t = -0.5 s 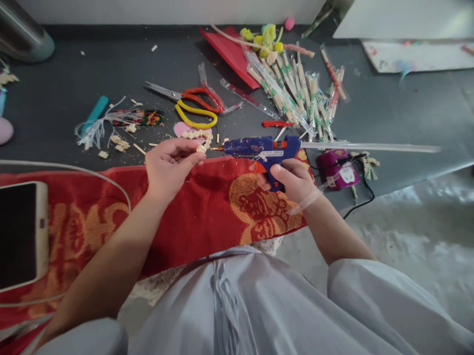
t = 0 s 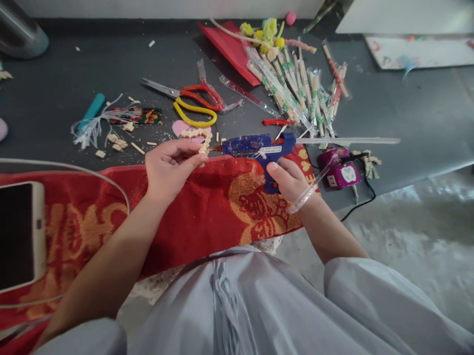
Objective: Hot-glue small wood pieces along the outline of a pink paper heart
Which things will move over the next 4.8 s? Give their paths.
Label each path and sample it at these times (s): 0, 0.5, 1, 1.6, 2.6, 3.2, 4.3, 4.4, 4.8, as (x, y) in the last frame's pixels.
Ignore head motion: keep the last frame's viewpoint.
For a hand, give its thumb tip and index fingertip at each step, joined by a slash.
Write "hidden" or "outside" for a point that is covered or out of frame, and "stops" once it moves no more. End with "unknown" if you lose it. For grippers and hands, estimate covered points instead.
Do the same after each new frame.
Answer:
blue hot glue gun: (262, 151) (261, 150) (261, 150) (262, 149) (261, 152) (268, 149) (257, 159) stops
left hand: (209, 157)/(199, 148) (211, 156)/(199, 148) (210, 155)/(199, 148) (211, 154)/(200, 148) (206, 151)/(199, 146) (199, 152)/(196, 147) (196, 158)/(197, 154) stops
right hand: (266, 162)/(263, 179) (264, 162)/(261, 179) (264, 163)/(261, 179) (265, 162)/(262, 178) (265, 166)/(263, 180) (273, 160)/(268, 141) (210, 145)/(206, 149) stops

